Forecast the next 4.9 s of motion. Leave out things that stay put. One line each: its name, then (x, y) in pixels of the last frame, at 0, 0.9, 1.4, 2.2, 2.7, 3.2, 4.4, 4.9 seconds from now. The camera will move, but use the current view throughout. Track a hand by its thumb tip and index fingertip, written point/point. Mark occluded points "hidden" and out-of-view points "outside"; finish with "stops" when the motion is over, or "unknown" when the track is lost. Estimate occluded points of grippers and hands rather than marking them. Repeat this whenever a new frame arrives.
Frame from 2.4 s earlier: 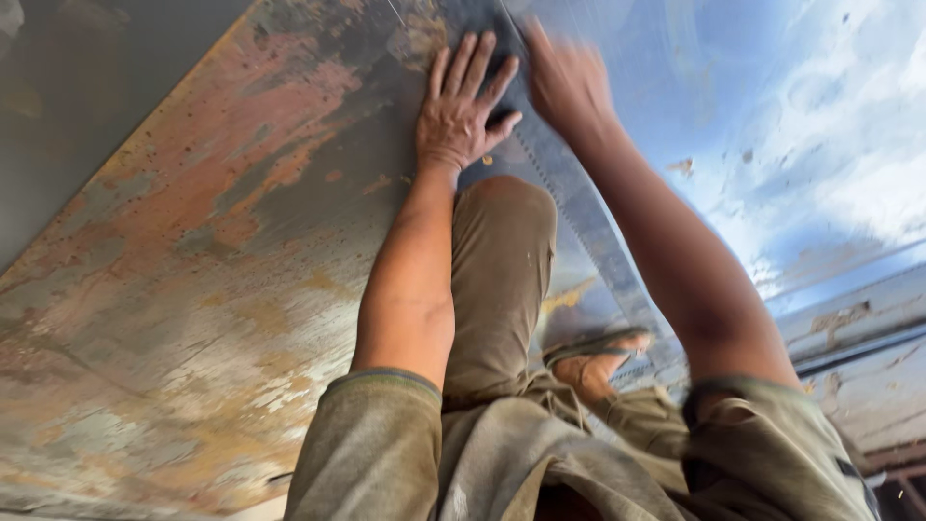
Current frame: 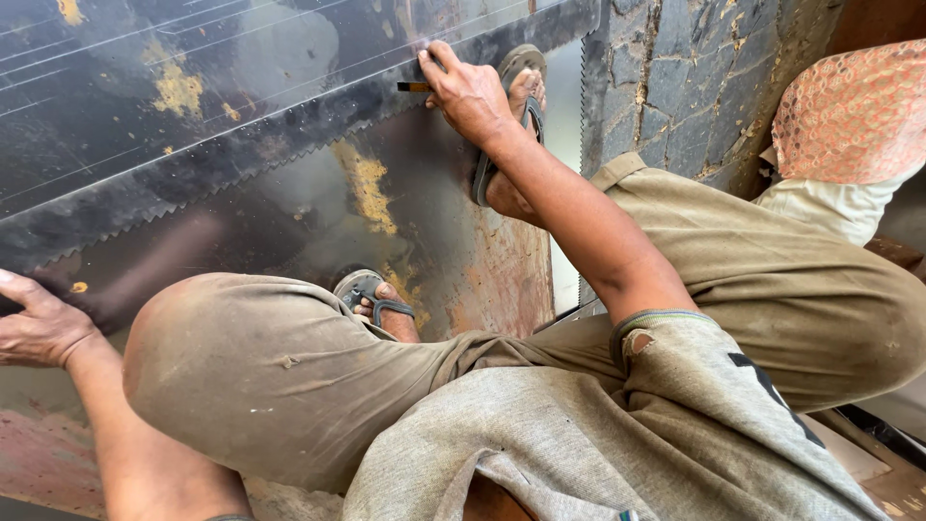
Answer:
long dark saw blade: (217, 162) (207, 155) (161, 143) (115, 157) (107, 154) (112, 149) hidden (208, 139)
small flat metal scriber: (415, 87) (419, 75) (264, 116) outside hidden hidden hidden (417, 54)
left hand: (7, 282)/(10, 308) (16, 268)/outside (48, 192)/outside (67, 152)/outside (62, 151)/outside (65, 142)/outside unknown
right hand: (430, 103)/(423, 54) (432, 89)/(426, 44) (266, 138)/(243, 92) outside unknown

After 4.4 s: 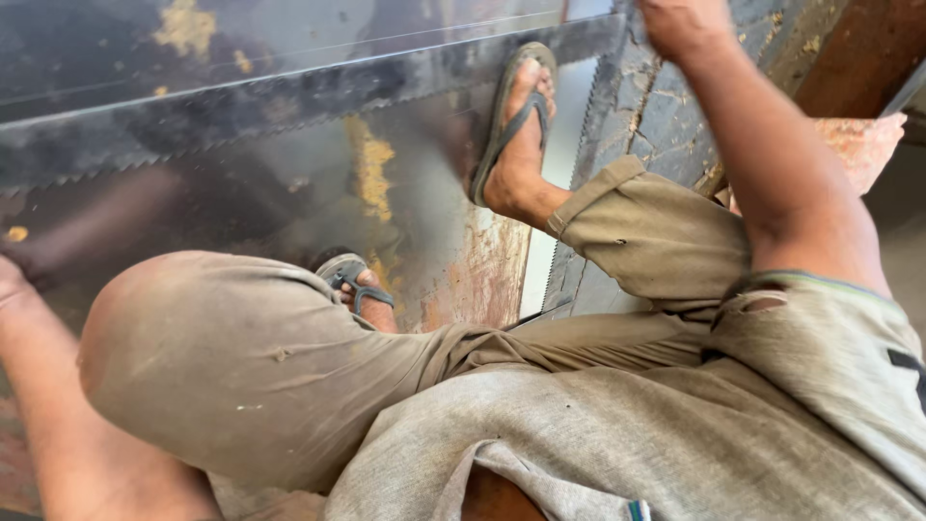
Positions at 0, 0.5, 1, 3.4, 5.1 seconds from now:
long dark saw blade: hidden (236, 82) (234, 61) (63, 17) (214, 41)
small flat metal scriber: hidden (462, 51) hidden hidden (463, 18)

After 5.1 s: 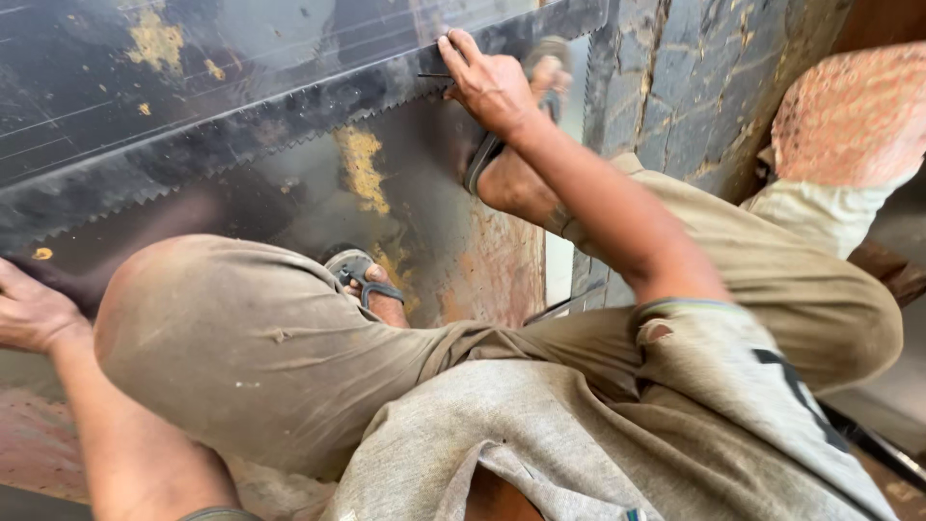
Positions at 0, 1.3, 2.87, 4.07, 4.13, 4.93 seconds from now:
long dark saw blade: (210, 140) (212, 119) (74, 145) (90, 139) (94, 135) (203, 124)
small flat metal scriber: (437, 75) (446, 45) outside hidden hidden (410, 67)
left hand: (1, 262)/(5, 282) outside (54, 138)/outside (68, 129)/outside (69, 127)/outside (38, 177)/outside
right hand: (458, 92)/(447, 50) (460, 65)/(459, 14) outside unknown

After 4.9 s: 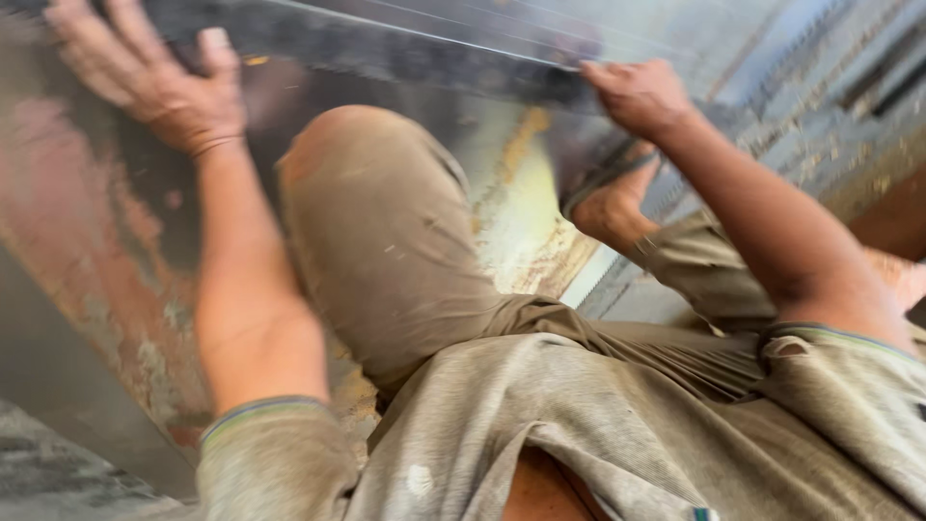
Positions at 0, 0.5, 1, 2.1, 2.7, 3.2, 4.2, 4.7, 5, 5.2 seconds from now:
long dark saw blade: (369, 49) (379, 67) (390, 84) (383, 78) (384, 67) (369, 41) (263, 46) (244, 30) (245, 30) (258, 22)
small flat metal scriber: (573, 68) (739, 94) (580, 104) (578, 86) (575, 89) (538, 52) outside hidden hidden hidden
right hand: (590, 84)/(576, 63) (715, 99)/(699, 85) (582, 121)/(603, 80) (579, 110)/(601, 67) (592, 103)/(605, 63) (542, 72)/(559, 23) outside unknown

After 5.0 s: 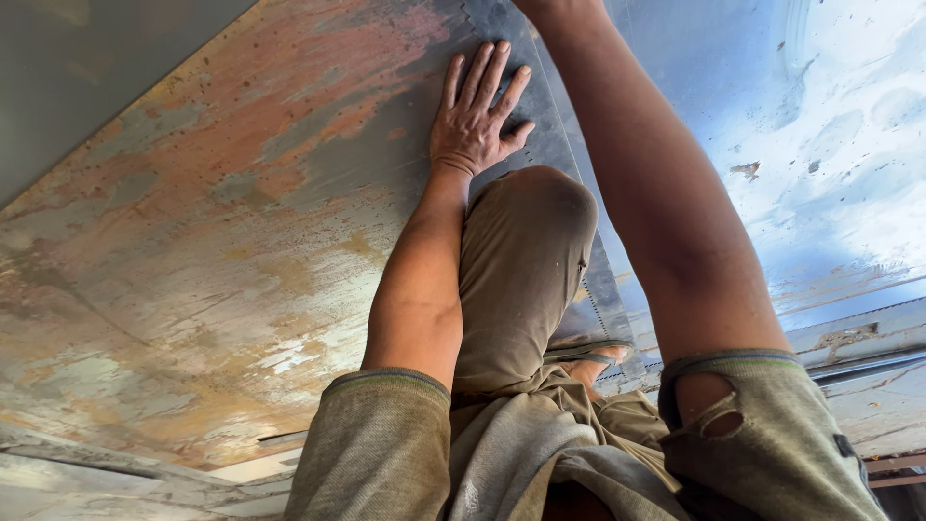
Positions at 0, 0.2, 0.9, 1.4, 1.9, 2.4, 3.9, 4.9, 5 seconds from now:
long dark saw blade: (551, 148) (558, 150) (551, 174) (451, 191) (520, 231) (480, 175) (553, 124) (552, 172) (551, 176)
small flat metal scriber: hidden hidden (582, 211) (585, 271) (588, 320) (586, 275) (628, 240) (607, 259) (605, 262)
left hand: (532, 122)/(528, 65) (538, 124)/(533, 65) (520, 110)/(514, 54) (385, 91)/(342, 80) (395, 104)/(358, 58) (455, 151)/(430, 103) outside (432, 29)/outside (435, 28)/outside
right hand: (549, 22)/(549, 13) (547, 41)/(545, 20) (595, 248)/(596, 228) (611, 366)/(608, 355) (590, 330)/(605, 322) (575, 292)/(597, 272) (599, 241)/(631, 237) (596, 270)/(630, 258) (593, 272)/(628, 261)

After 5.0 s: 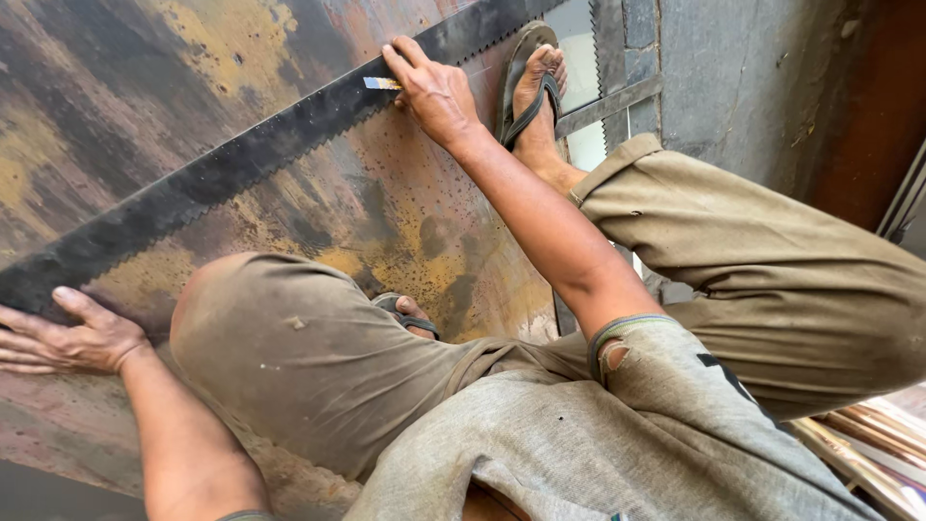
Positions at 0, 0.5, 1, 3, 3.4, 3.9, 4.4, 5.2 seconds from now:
long dark saw blade: (231, 165) (236, 162) (227, 165) (168, 231) (191, 170) (224, 178) (239, 162) (249, 153)
small flat metal scriber: (383, 82) (386, 73) (386, 67) hidden hidden hidden (431, 72) (436, 57)
left hand: (58, 289)/outside (69, 277)/(6, 299) (83, 275)/(11, 292) (138, 234)/(57, 248) (101, 221)/(37, 230) (91, 280)/(108, 306) (100, 287)/(110, 305) (95, 280)/(99, 302)
right hand: (402, 99)/(387, 45) (407, 87)/(387, 42) (408, 83)/(390, 39) (72, 223)/(3, 247) (365, 72)/(328, 75) (550, 38)/(510, 39) (469, 71)/(449, 32) (453, 69)/(434, 22)

